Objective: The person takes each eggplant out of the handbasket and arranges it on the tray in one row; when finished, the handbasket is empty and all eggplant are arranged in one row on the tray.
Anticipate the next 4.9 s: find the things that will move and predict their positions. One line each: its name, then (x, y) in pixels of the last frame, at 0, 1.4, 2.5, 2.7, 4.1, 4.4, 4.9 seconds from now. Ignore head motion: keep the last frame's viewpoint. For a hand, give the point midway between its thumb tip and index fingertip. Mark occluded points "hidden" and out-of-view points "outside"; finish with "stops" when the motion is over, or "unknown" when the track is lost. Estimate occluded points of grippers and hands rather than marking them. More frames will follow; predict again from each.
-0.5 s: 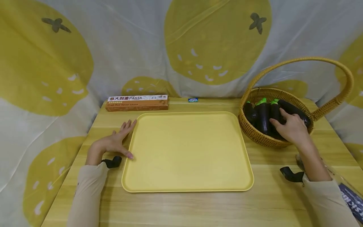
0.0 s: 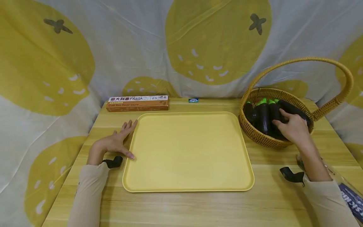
dark purple eggplant: (276, 115) (257, 127) (160, 133) (157, 133) (146, 135) stops
right hand: (275, 113) (255, 126) (156, 132) (152, 132) (140, 135) stops

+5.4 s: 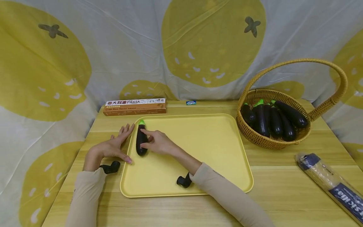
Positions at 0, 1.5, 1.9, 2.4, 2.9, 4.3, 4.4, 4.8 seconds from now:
dark purple eggplant: (263, 119) (263, 119) (262, 117) (261, 117) (264, 119) (258, 129) (249, 131) (209, 135)
right hand: (136, 137) (257, 111) (260, 114) (258, 117) (260, 115) (259, 124) (248, 126) (205, 132)

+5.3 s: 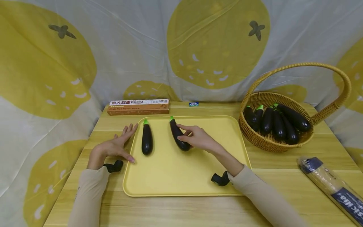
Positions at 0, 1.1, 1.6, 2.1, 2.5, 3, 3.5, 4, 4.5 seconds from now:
dark purple eggplant: (179, 135) (156, 136) stops
right hand: (173, 131) (151, 134) (149, 135) (149, 135) (169, 131) (229, 118) (262, 111) (254, 110) (248, 112)

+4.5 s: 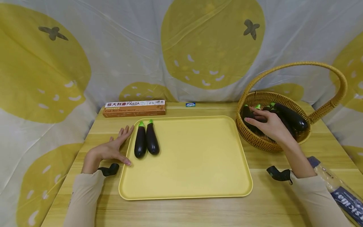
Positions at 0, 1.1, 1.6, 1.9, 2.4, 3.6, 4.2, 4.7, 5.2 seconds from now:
dark purple eggplant: (248, 118) (248, 119) (249, 120) (254, 122) (253, 123) (256, 126) (262, 128) (239, 135) (191, 134)
right hand: (245, 112) (249, 114) (247, 117) (257, 123) (254, 124) (259, 128) (269, 129) (243, 135) (190, 133)

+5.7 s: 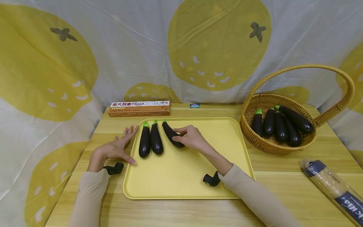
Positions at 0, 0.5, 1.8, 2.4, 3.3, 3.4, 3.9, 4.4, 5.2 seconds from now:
dark purple eggplant: (297, 119) (297, 119) (297, 119) (297, 119) (297, 116) (296, 117) (295, 117) (285, 119) (284, 119)
right hand: (168, 134) (166, 135) (161, 139) (179, 132) (283, 111) (288, 110) (291, 114) (286, 116) (284, 117)

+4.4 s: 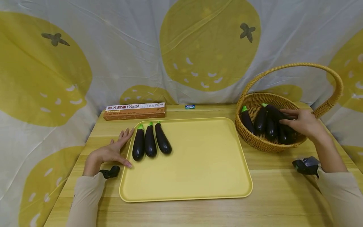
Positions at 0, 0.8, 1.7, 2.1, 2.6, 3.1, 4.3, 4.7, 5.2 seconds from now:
dark purple eggplant: (278, 117) (277, 117) (275, 118) (268, 120) (227, 144) (186, 135) (182, 135) (179, 137) (178, 138)
right hand: (279, 114) (277, 115) (275, 117) (268, 121) (223, 141) (182, 133) (177, 134) (175, 134) (174, 136)

